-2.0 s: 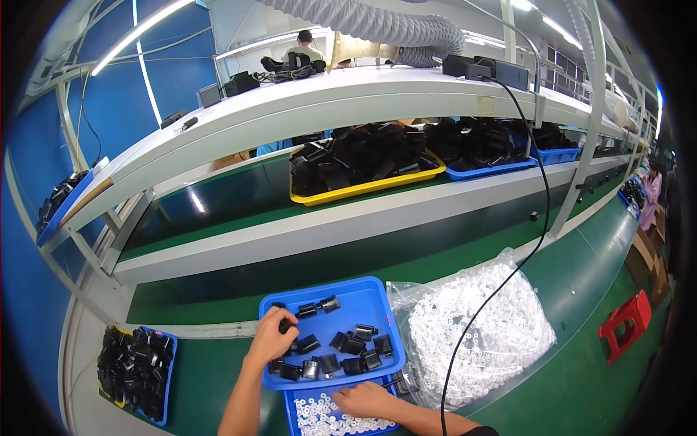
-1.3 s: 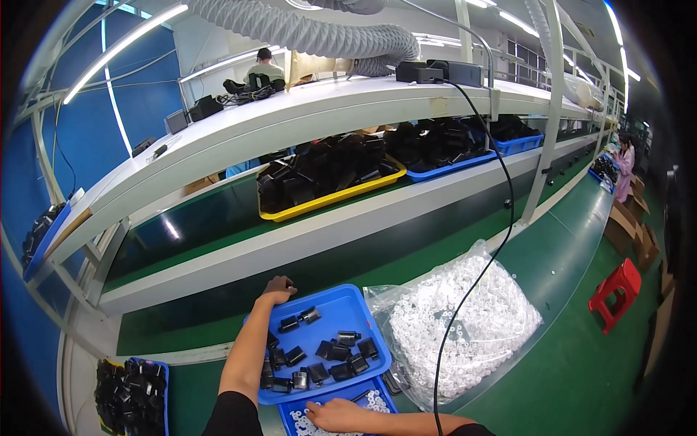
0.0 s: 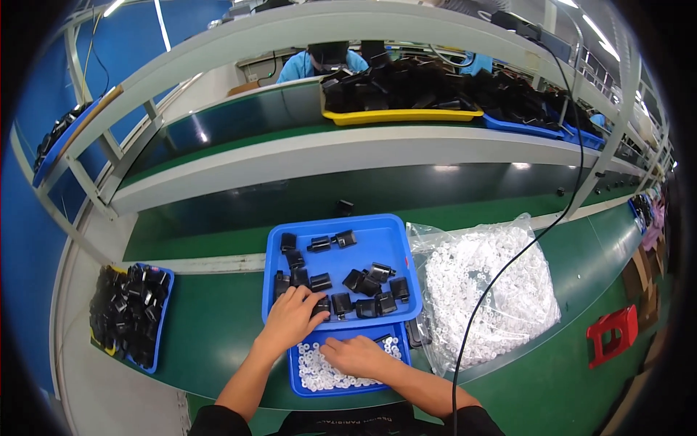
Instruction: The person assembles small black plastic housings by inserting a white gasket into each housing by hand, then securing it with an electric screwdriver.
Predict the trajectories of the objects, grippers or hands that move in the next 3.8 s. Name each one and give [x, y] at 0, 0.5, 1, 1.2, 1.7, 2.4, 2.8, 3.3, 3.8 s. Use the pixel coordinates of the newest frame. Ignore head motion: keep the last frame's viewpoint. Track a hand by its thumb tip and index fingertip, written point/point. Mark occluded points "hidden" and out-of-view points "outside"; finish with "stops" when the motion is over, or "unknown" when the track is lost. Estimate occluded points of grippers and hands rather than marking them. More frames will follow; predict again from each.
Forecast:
black plastic housing: [321, 307] [321, 309] [320, 321] [320, 327] [343, 335] [339, 335] [347, 352] [353, 356] [359, 346]
white ring gasket: hidden hidden [329, 340] [328, 346] [371, 324] [368, 330] hidden hidden hidden
slim black screwdriver tool: [381, 338] [382, 339] hidden hidden hidden [394, 326] hidden hidden hidden
left hand: [326, 316]/[322, 295] [324, 321]/[323, 300] [324, 334]/[326, 306] [327, 337]/[325, 316] [347, 349]/[347, 325] [339, 349]/[343, 323] [340, 364]/[350, 340] [341, 359]/[347, 323] [338, 356]/[348, 323]
right hand: [334, 357]/[332, 352] [338, 355]/[330, 346] [338, 356]/[329, 349] [343, 354]/[332, 346] [367, 330]/[364, 318] [366, 340]/[364, 322] [348, 366]/[340, 339] [354, 367]/[349, 343] [359, 359]/[354, 339]

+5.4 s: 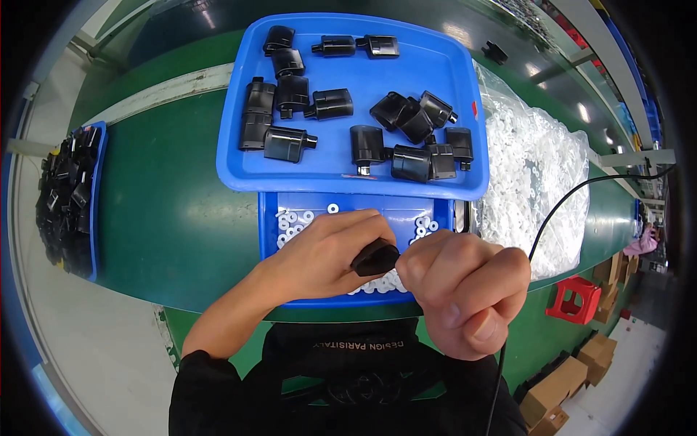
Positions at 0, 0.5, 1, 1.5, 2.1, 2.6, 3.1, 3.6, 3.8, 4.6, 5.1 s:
black plastic housing: [375, 259] [374, 260] [373, 266] [367, 267] [360, 268] [421, 166] outside [412, 3] stops
black plastic housing: [381, 47] [381, 47] [381, 47] [381, 47] [381, 47] [381, 47] [381, 47] [381, 47] [375, 44] [335, 172] [364, 234]
white ring gasket: hidden hidden hidden hidden hidden hidden hidden hidden [328, 208] [367, 220] [406, 231]
slim black screwdriver tool: [399, 262] [395, 260] hidden hidden hidden [455, 207] [401, 224] [406, 217] [410, 215] hidden hidden
left hand: [378, 270]/[385, 245] [378, 270]/[387, 246] [381, 263]/[378, 249] [376, 274]/[378, 252] [367, 265]/[370, 247] [316, 178]/[326, 146] outside [381, 56]/[381, 37] [367, 63]/[371, 41] [324, 189]/[334, 152] [340, 248]/[363, 201]
right hand: [475, 336]/[448, 316] [490, 340]/[431, 328] [466, 265]/[433, 277] [486, 314]/[435, 333] [468, 324]/[409, 309] [378, 268]/[391, 261] [337, 240]/[343, 236] [337, 238]/[342, 232] [342, 242]/[336, 225] [389, 195]/[395, 183] [406, 238]/[408, 215]

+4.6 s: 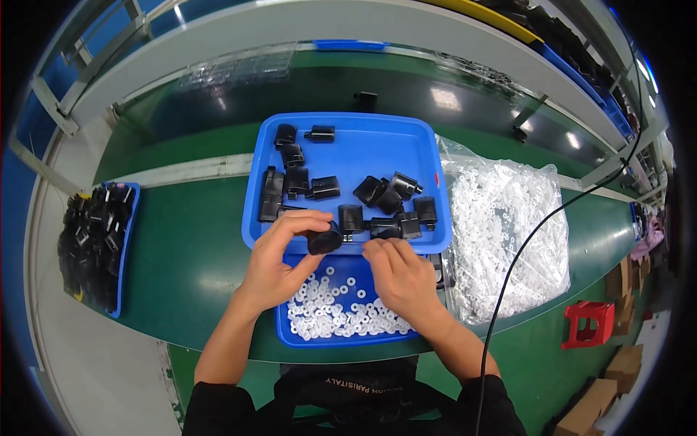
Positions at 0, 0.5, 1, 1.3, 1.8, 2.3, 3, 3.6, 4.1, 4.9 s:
black plastic housing: [323, 240] [347, 282] [352, 293] [351, 294] [352, 318] [353, 317] [336, 303] [334, 246] [344, 89] [364, 107]
black plastic housing: [321, 134] [321, 134] [321, 134] [321, 134] [321, 134] [321, 134] [321, 134] [321, 134] [321, 134] [321, 151]
white ring gasket: [351, 274] [375, 277] hidden hidden hidden hidden hidden [319, 247] hidden hidden
slim black screwdriver tool: hidden hidden hidden hidden [403, 285] [357, 285] [393, 305] [429, 289] [396, 284] [403, 280]
left hand: [319, 254]/[324, 227] [333, 297]/[347, 261] [338, 311]/[342, 259] [346, 315]/[349, 266] [361, 326]/[367, 303] [357, 335]/[364, 304] [348, 317]/[348, 292] [336, 264]/[324, 239] [343, 100]/[334, 92] [319, 160]/[324, 133]
right hand: [369, 257]/[371, 247] [378, 283]/[373, 264] [361, 319]/[359, 281] [360, 317]/[358, 283] [507, 306]/[486, 316] [426, 303]/[407, 302] [474, 318]/[441, 324] [363, 297]/[364, 287] [341, 292]/[345, 289] [347, 298]/[350, 295]

